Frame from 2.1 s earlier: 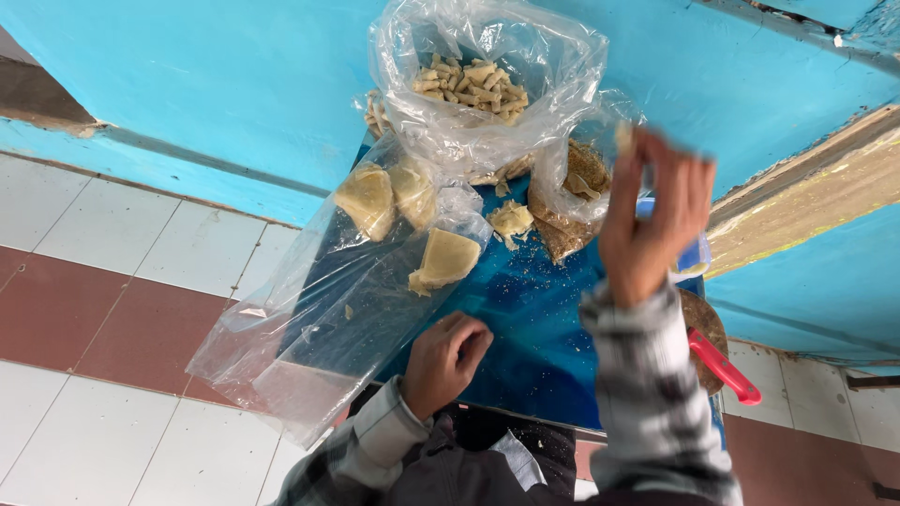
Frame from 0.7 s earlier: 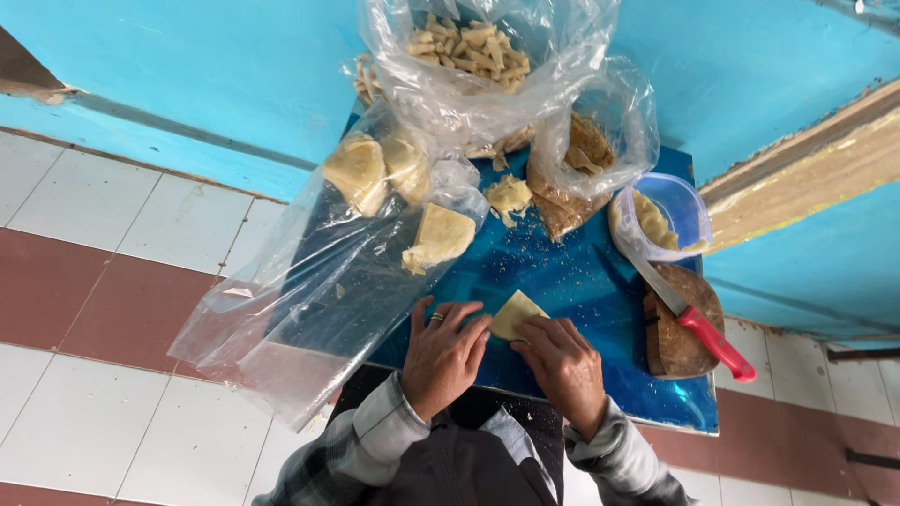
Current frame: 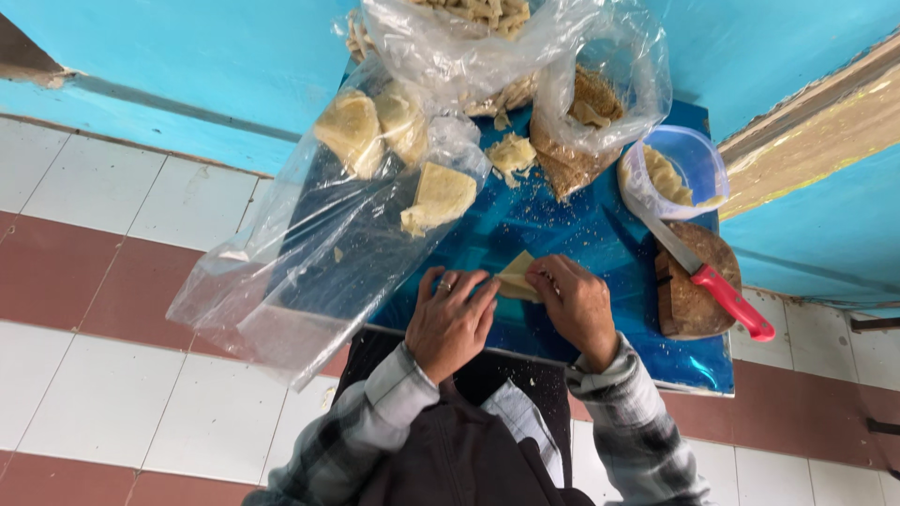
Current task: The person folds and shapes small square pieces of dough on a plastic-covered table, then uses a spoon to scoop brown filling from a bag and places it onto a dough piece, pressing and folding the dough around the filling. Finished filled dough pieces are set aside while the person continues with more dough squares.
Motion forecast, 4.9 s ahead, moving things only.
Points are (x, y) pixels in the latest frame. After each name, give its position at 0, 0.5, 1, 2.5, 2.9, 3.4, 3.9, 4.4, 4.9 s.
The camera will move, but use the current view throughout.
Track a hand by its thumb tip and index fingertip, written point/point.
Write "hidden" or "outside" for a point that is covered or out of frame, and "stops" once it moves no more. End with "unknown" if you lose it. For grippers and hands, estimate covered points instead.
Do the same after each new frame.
thin pale dough wrapper: hidden (535, 256) (545, 287) (581, 292) (529, 289) (527, 280) stops
thin pale dough wrapper: hidden hidden hidden (481, 316) (466, 306) (522, 312) (531, 314) (536, 322) (523, 314)
left hand: (491, 305)/(494, 283) (493, 303)/(492, 280) (521, 310)/(524, 292) (467, 316)/(473, 299) (452, 307)/(458, 289) (507, 321)/(516, 306) (519, 323)/(511, 317) (520, 317)/(506, 318) (498, 307)/(493, 292)
right hand: (528, 274)/(532, 268) (546, 252)/(546, 247) (561, 285)/(555, 277) (599, 294)/(598, 287) (532, 318)/(525, 306) (537, 327)/(531, 313) (561, 332)/(554, 323) (540, 311)/(540, 300) (531, 305)/(531, 294)

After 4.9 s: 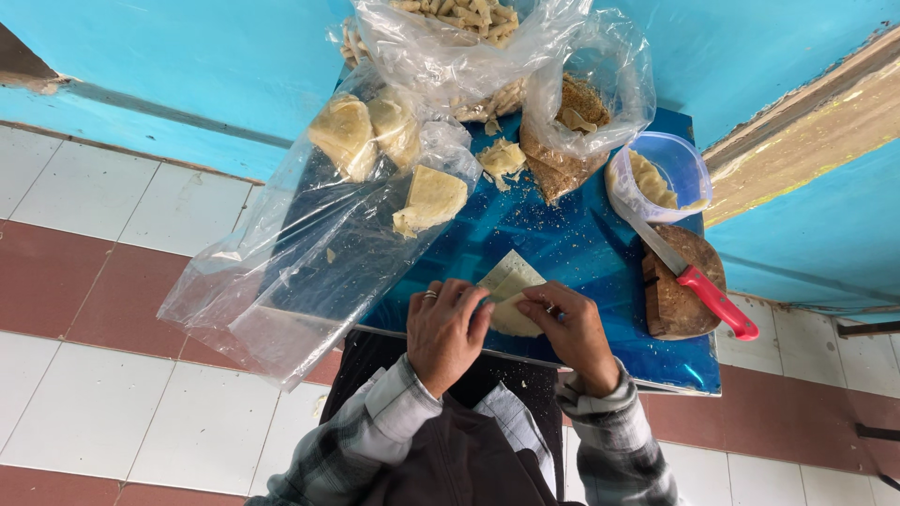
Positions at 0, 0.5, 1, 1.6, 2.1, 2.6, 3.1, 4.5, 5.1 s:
left hand: (489, 306)/(484, 292) (495, 327)/(500, 314) (510, 333)/(509, 301) (502, 322)/(501, 293) (503, 324)/(503, 295) (509, 337)/(505, 305) stops
right hand: (521, 305)/(522, 294) (520, 299)/(528, 280) (621, 208)/(646, 190) (611, 205)/(632, 188) (626, 194)/(644, 172) (556, 307)/(514, 279) (552, 278)/(513, 249) (575, 177)/(609, 123) (624, 230)/(643, 213)

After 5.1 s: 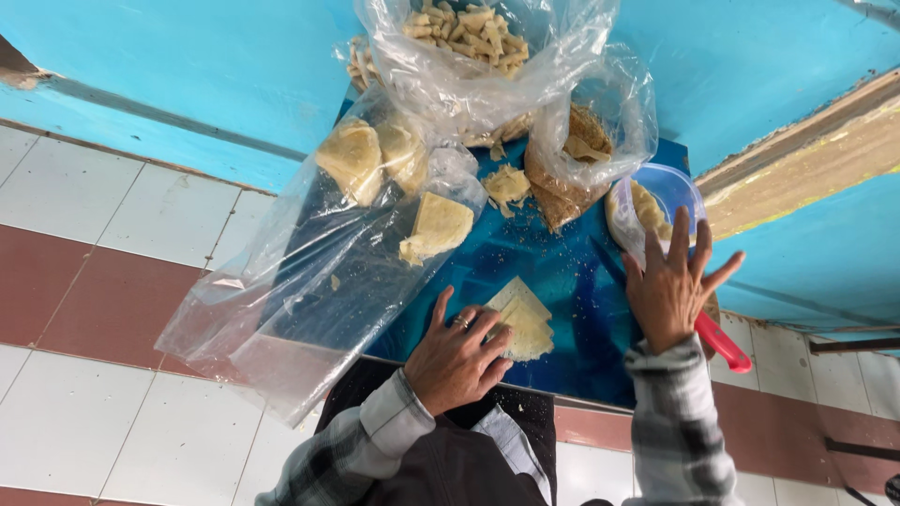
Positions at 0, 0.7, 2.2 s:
small spoon: (582, 149) hidden (590, 227)
left hand: (508, 365)/(506, 335) (492, 337)/(479, 331) (499, 345)/(487, 344)
right hand: (624, 259)/(643, 244) (583, 153)/(593, 154) (617, 235)/(604, 231)

